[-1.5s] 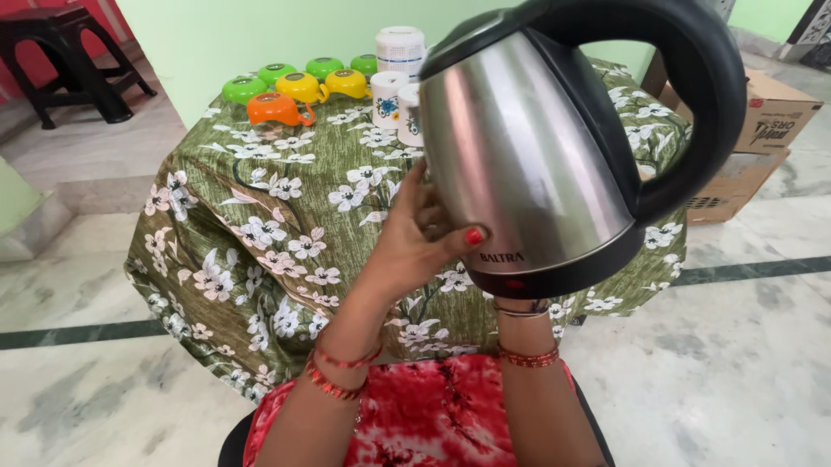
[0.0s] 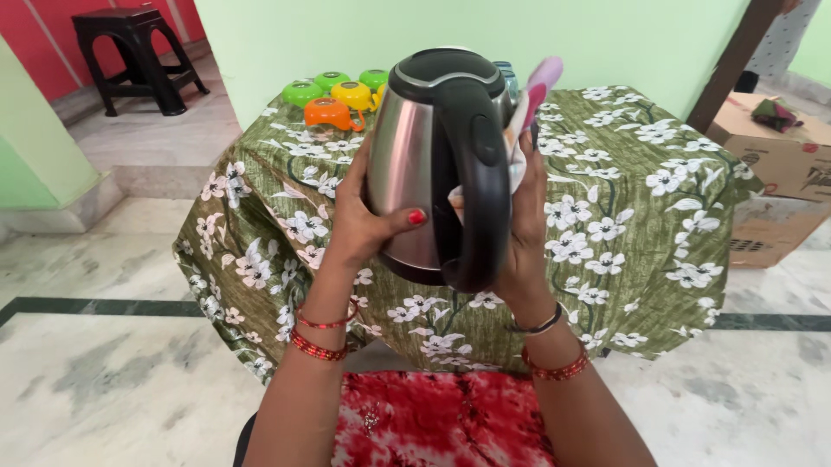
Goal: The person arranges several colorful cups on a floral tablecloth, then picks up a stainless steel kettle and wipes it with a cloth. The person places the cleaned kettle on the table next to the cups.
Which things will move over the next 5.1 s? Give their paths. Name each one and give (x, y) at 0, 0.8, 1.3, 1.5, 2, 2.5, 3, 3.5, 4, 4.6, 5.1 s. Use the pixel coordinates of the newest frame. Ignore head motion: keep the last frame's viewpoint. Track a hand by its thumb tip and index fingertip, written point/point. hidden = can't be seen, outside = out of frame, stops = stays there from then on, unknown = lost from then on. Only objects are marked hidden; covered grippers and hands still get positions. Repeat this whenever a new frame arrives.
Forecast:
stainless steel kettle: (439, 166) (375, 101) (414, 130) (412, 133) (418, 155) (420, 144) (571, 78) (634, 64) (609, 61) (601, 60) (591, 65)
white and pink wiping cloth: (523, 130) (461, 119) (487, 99) (473, 43) (408, 54) (479, 73) (699, 117) (747, 67) (698, 60) (683, 58) (655, 91)
left hand: (420, 215)/(383, 130) (359, 143)/(343, 106) (397, 176)/(368, 97) (398, 182)/(367, 97) (397, 197)/(368, 107) (413, 194)/(362, 106) (585, 138)/(484, 66) (630, 141)/(553, 58) (612, 122)/(548, 55) (588, 122)/(555, 64) (577, 133)/(560, 69)
right hand: (482, 199)/(486, 159) (467, 144)/(461, 118) (498, 90)/(471, 72) (477, 96)/(470, 56) (403, 52)/(396, 36) (504, 104)/(481, 96) (649, 148)/(684, 110) (716, 83)/(741, 61) (681, 76)/(697, 59) (670, 81)/(698, 53) (647, 118)/(658, 90)

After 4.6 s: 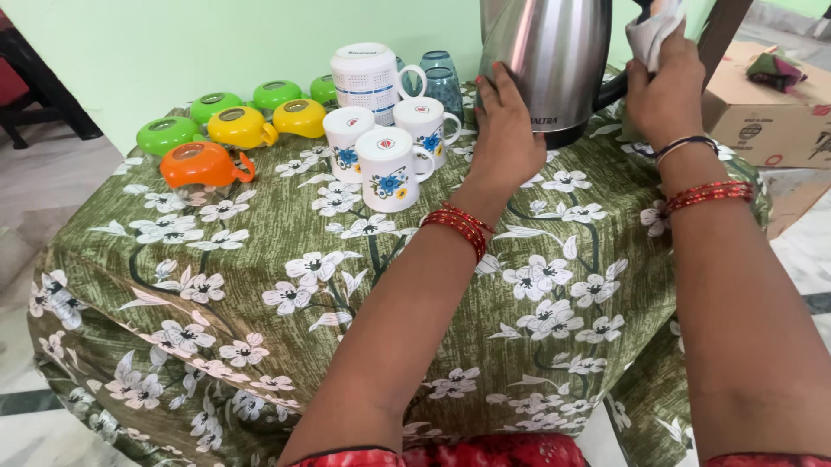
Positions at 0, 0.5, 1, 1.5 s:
white and pink wiping cloth: (653, 36) (622, 75) (608, 101) (620, 155)
left hand: (540, 134)/(490, 64) (529, 149)/(496, 69) (515, 142)/(504, 81) (516, 205)/(493, 196)
right hand: (639, 66)/(672, 28) (614, 109)/(625, 73) (618, 136)/(598, 115) (641, 189)/(631, 164)

